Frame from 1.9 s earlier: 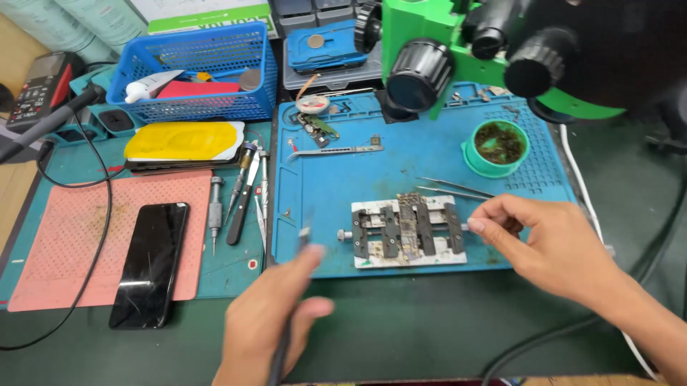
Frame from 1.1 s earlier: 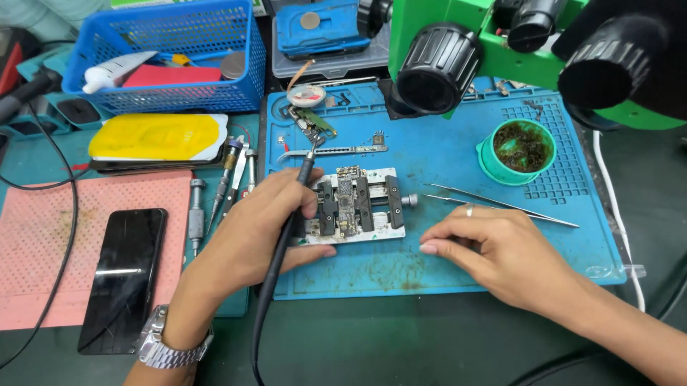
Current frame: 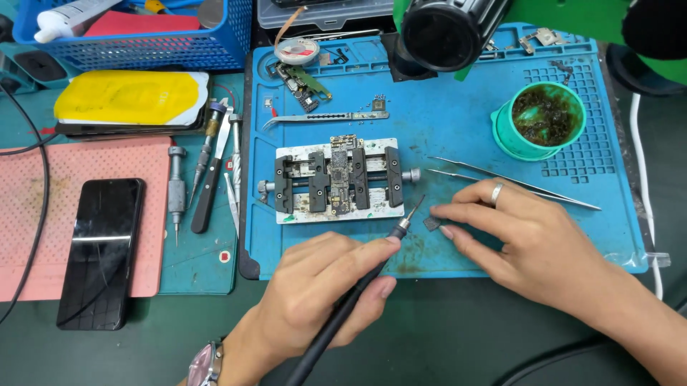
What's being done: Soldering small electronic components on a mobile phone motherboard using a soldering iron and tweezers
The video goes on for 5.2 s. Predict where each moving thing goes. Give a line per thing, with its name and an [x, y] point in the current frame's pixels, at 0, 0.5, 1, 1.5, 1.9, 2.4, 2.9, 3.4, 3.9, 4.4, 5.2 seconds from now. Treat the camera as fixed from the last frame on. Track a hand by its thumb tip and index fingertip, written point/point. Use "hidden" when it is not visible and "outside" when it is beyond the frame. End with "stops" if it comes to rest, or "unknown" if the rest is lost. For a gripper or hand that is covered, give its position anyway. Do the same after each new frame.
black soldering iron: [351, 297] [355, 298] [353, 304] [353, 304] [358, 314] [361, 310] stops
left hand: [389, 279]/[393, 243] [390, 278]/[397, 258] [390, 283]/[400, 263] [388, 283]/[395, 268] [394, 291]/[404, 279] [394, 288]/[404, 273] [397, 286]/[407, 274] [397, 285]/[407, 270] [397, 282]/[407, 267] [397, 287]/[407, 271] [398, 279]/[408, 262]
right hand: [449, 233]/[433, 210] [447, 241]/[439, 222] [454, 235]/[435, 218] [451, 243]/[439, 223] stops

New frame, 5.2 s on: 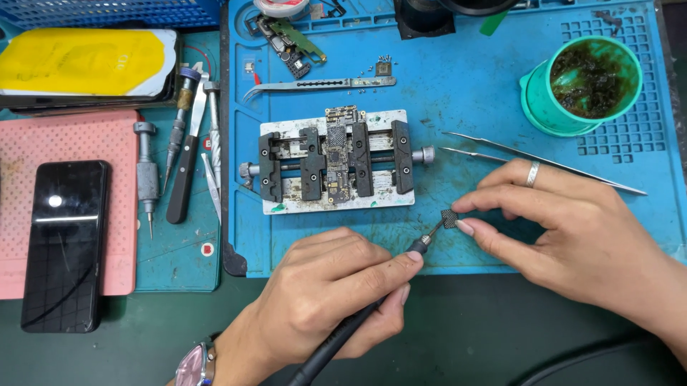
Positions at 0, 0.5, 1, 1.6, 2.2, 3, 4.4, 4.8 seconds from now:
black soldering iron: [362, 313] [363, 310] [362, 317] [368, 313] [368, 313] [375, 323] stops
left hand: [408, 281]/[420, 262] [407, 283]/[420, 253] [407, 291]/[421, 272] [410, 283]/[426, 259] [413, 285]/[426, 260] [422, 294]/[431, 273] [423, 287]/[436, 265] [422, 291]/[436, 266]
right hand: [466, 230]/[454, 208] [469, 232]/[457, 206] [469, 232]/[454, 206] [469, 230]/[454, 208] [472, 233]/[456, 205] [471, 230]/[453, 210] [475, 228]/[470, 195] [486, 236]/[461, 196]

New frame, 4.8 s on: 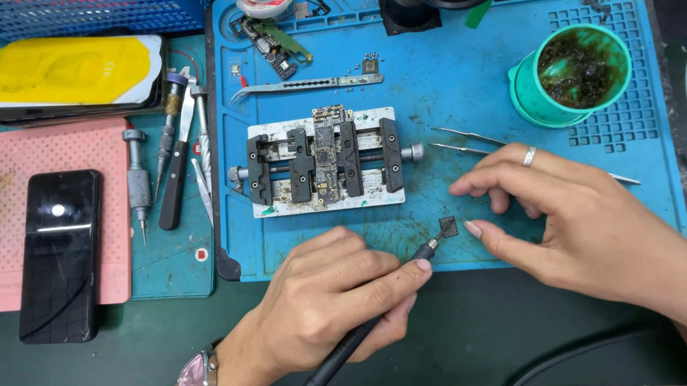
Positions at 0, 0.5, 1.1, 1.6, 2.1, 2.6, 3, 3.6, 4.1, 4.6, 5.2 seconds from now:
black soldering iron: [371, 321] [371, 324] [368, 327] [366, 327] [366, 327] [363, 327] [362, 326] [356, 318] [358, 319] [373, 352] outside
left hand: [414, 288]/[426, 263] [417, 294]/[428, 274] [417, 295]/[426, 277] [413, 297]/[425, 279] [416, 296]/[425, 281] [411, 296]/[423, 282] [411, 295]/[423, 280] [403, 287]/[414, 270] [402, 288]/[414, 268] [406, 304]/[407, 281] [404, 347]/[405, 319]
right hand: [480, 231]/[454, 192] [480, 244]/[445, 216] [481, 243]/[445, 220] [477, 241]/[454, 219] [478, 243]/[458, 219] [479, 244]/[459, 218] [477, 243]/[459, 219] [478, 244]/[458, 218] [480, 244]/[458, 219] [478, 241]/[460, 206] [476, 241]/[456, 207]

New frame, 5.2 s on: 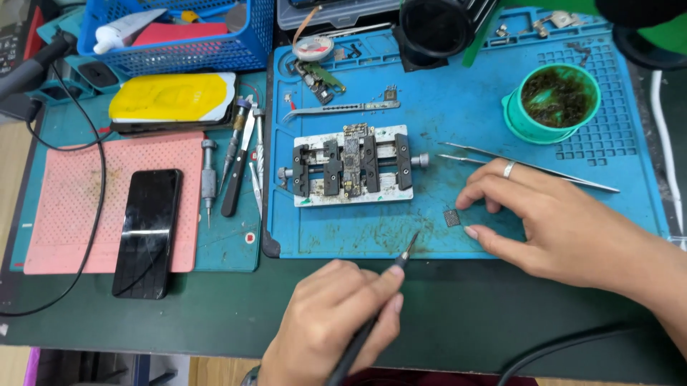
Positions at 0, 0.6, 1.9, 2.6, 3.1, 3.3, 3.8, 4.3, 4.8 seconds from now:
black soldering iron: [368, 325] [328, 305] [360, 352] [329, 335] [302, 329] [302, 329] [297, 344] [324, 350] [388, 291]
left hand: [400, 296]/[402, 275] [349, 266]/[373, 271] [379, 323]/[377, 298] [350, 312]/[349, 290] [314, 295]/[337, 299] [313, 296]/[336, 300] [304, 319]/[321, 299] [340, 326]/[342, 307] [368, 268]/[371, 255]
right hand: [474, 235]/[458, 206] [477, 235]/[462, 208] [479, 233]/[463, 206] [478, 231]/[466, 208] [485, 232]/[468, 203] [484, 232]/[470, 203] [483, 231]/[469, 203] [480, 222]/[474, 202] [427, 206]/[402, 256]

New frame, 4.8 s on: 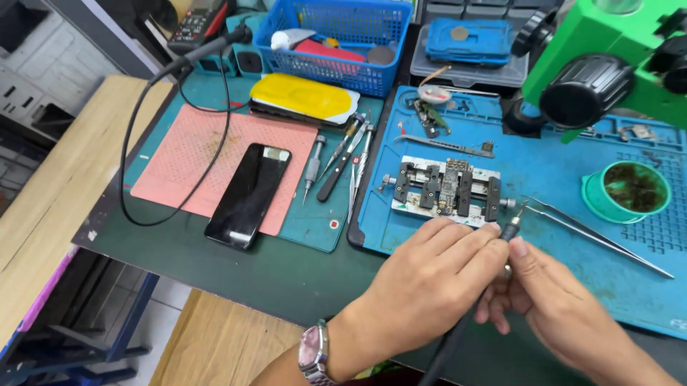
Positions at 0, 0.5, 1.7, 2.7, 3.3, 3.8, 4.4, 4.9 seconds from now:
black soldering iron: [477, 296] [531, 283] [551, 295] stops
black-handled metal spatula knife: [342, 163] [352, 150] [501, 198] [507, 215] [491, 198] [483, 196] [493, 208] [506, 213]
left hand: [497, 259]/[500, 251] [340, 188]/[334, 179] [479, 204]/[470, 192] [484, 214]/[482, 202] [464, 192]/[467, 186] [466, 198]/[456, 185] [476, 214]/[467, 198] [478, 211]/[487, 197]
right hand: [513, 242]/[474, 281] [525, 253]/[498, 267] [527, 270]/[547, 288] [530, 277]/[555, 292] [530, 278]/[552, 293] [533, 275]/[554, 291] [521, 273]/[548, 286] [545, 264]/[514, 268]

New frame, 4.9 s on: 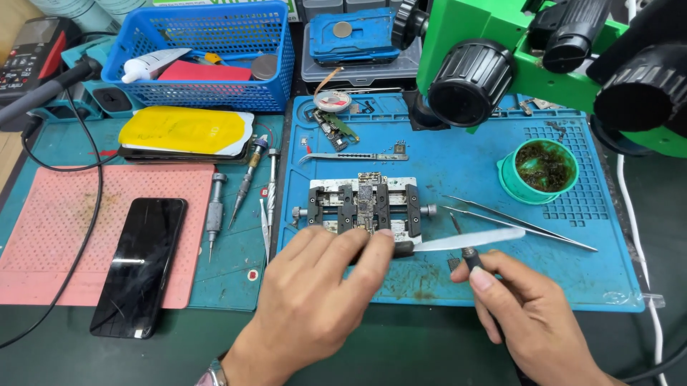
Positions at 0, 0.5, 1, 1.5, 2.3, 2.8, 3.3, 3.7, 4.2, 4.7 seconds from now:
black-handled metal spatula knife: [413, 248] [413, 244] [411, 244] [413, 241] [422, 247] [410, 237] [428, 254] [417, 240] [431, 255] [430, 254]
left hand: [379, 259]/[387, 236] [380, 265]/[397, 237] [376, 264]/[393, 239] [384, 260]/[394, 238] [410, 273]/[404, 248] [405, 264]/[396, 234] [418, 281]/[409, 253] [412, 267]/[402, 241] [423, 286]/[412, 256] [419, 286]/[411, 255]
right hand: [478, 271]/[450, 279] [474, 279]/[468, 288] [469, 282]/[470, 285] [470, 280]/[482, 286] [470, 279]/[486, 292] [468, 278]/[484, 291] [470, 277]/[479, 285] [467, 282]/[481, 293] stops

